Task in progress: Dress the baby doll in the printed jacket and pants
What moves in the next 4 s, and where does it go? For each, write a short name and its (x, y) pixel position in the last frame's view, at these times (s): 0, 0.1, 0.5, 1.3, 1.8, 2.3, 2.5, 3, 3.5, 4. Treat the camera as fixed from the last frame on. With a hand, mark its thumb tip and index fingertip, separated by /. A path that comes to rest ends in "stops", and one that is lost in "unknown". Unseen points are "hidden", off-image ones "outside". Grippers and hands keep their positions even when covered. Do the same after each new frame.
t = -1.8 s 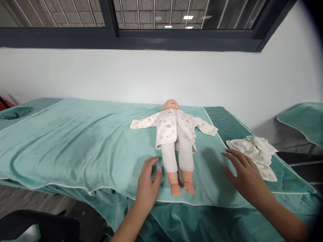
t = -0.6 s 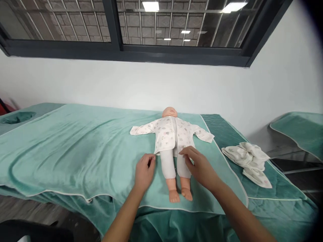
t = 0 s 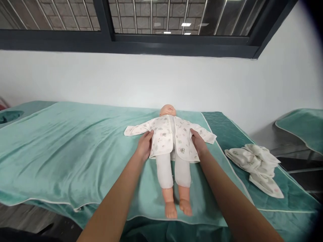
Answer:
baby doll: (172, 148) (171, 146) (171, 140) stops
printed baby jacket: (167, 136) (167, 135) (167, 131) (168, 126) stops
printed baby pants: (256, 165) (256, 165) (256, 165) (256, 165) (251, 156) (251, 152) (248, 150) (215, 158) (182, 205) (182, 237)
left hand: (155, 130)/(156, 130) (156, 128)/(156, 128) (152, 123)/(154, 123) (130, 132)/(128, 129) (151, 169)/(152, 164) (181, 188)/(184, 179) (179, 179)/(181, 168) (182, 177)/(216, 179) (149, 114)/(151, 107) (171, 148)/(171, 139)
right hand: (191, 128)/(184, 129) (191, 127)/(183, 127) (195, 124)/(187, 120) (217, 151)/(226, 143) (252, 168)/(253, 166) (281, 142)/(279, 146) (276, 134)/(261, 136) (217, 134)/(197, 133) (170, 167)/(165, 142) (204, 126)/(183, 135)

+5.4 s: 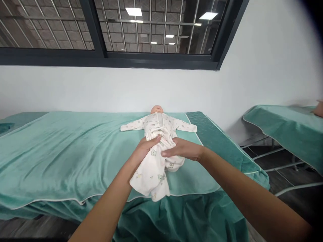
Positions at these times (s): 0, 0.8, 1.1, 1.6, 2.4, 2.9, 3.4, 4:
printed baby pants: (155, 165) (162, 178) (163, 181) (166, 163) (160, 146) (158, 147) (156, 152) (159, 146)
left hand: (162, 136)/(165, 134) (165, 158)/(164, 161) (172, 162)/(173, 164) (172, 144)/(171, 144) (158, 134)/(158, 132) (154, 139)/(155, 132) (150, 136)/(150, 136) (157, 142)/(155, 132)
right hand: (165, 148)/(157, 145) (170, 161)/(166, 165) (172, 159)/(169, 160) (178, 144)/(175, 141) (167, 139)/(167, 135) (159, 129)/(162, 131) (157, 147)/(152, 142) (157, 132)/(156, 131)

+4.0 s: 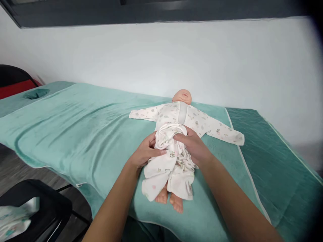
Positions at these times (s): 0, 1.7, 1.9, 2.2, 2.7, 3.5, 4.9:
printed baby jacket: (174, 116) (174, 116) (174, 116) (174, 116) (174, 116) (174, 116) (166, 115)
printed baby pants: (169, 160) (169, 189) (169, 187) (167, 184) (164, 166) (165, 171) (169, 164)
left hand: (166, 152)/(168, 133) (153, 190)/(155, 187) (153, 184)/(156, 182) (150, 164)/(150, 161) (149, 137)/(151, 135) (151, 169)/(150, 164) (154, 115)/(154, 119)
right hand: (171, 136)/(170, 131) (168, 175)/(169, 167) (167, 172)/(168, 164) (167, 169)/(171, 161) (174, 147)/(178, 147) (170, 166)/(161, 143) (194, 128)/(195, 129)

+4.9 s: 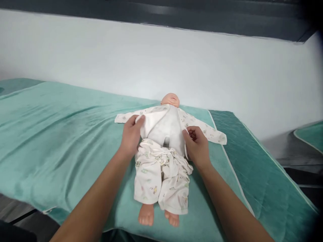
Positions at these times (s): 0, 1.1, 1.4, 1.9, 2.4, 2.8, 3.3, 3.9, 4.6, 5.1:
baby doll: (168, 134) (168, 134) (168, 134) (168, 134) (168, 134) (168, 134) (168, 134) (168, 134) (169, 119) (169, 116)
printed baby jacket: (156, 120) (142, 116) stops
printed baby pants: (162, 172) (161, 176) (161, 175) (165, 161) (161, 158) (161, 158) (161, 159) (163, 159) (164, 161) (164, 161)
left hand: (144, 119)/(144, 124) (147, 150)/(150, 149) (148, 151)/(145, 151) (152, 124)/(147, 127) (154, 123)/(149, 124) (154, 126)/(151, 126) (146, 124)/(144, 123) (152, 132)/(153, 126) (150, 131)/(153, 122) (151, 127)/(150, 122)
right hand: (185, 132)/(186, 132) (158, 151)/(168, 154) (156, 156)/(163, 154) (185, 138)/(180, 137) (187, 132)/(186, 129) (190, 138)/(187, 131) (186, 138)/(185, 131) (183, 136)/(187, 130) (186, 134)/(185, 129) (190, 128)/(194, 127)

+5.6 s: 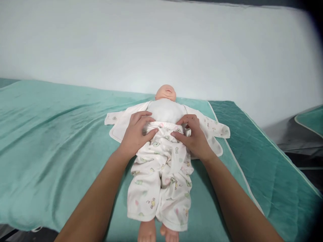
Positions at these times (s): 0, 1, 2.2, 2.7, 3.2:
printed baby pants: (162, 169) (158, 158) (160, 158) (160, 156) (160, 155)
left hand: (156, 130)/(156, 123) (147, 113)/(148, 112) (149, 113)/(151, 115) (148, 109)/(148, 112) (143, 117)/(145, 121)
right hand: (173, 133)/(178, 126) (180, 112)/(183, 121) (179, 113)/(180, 114) (177, 112)/(178, 114) (182, 119)/(184, 125)

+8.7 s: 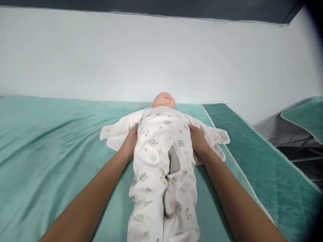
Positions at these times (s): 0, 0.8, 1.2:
left hand: (150, 122)/(153, 124) (147, 114)/(149, 115) (154, 117)/(150, 120)
right hand: (179, 130)/(176, 132) (175, 119)/(174, 120) (169, 119)/(171, 118)

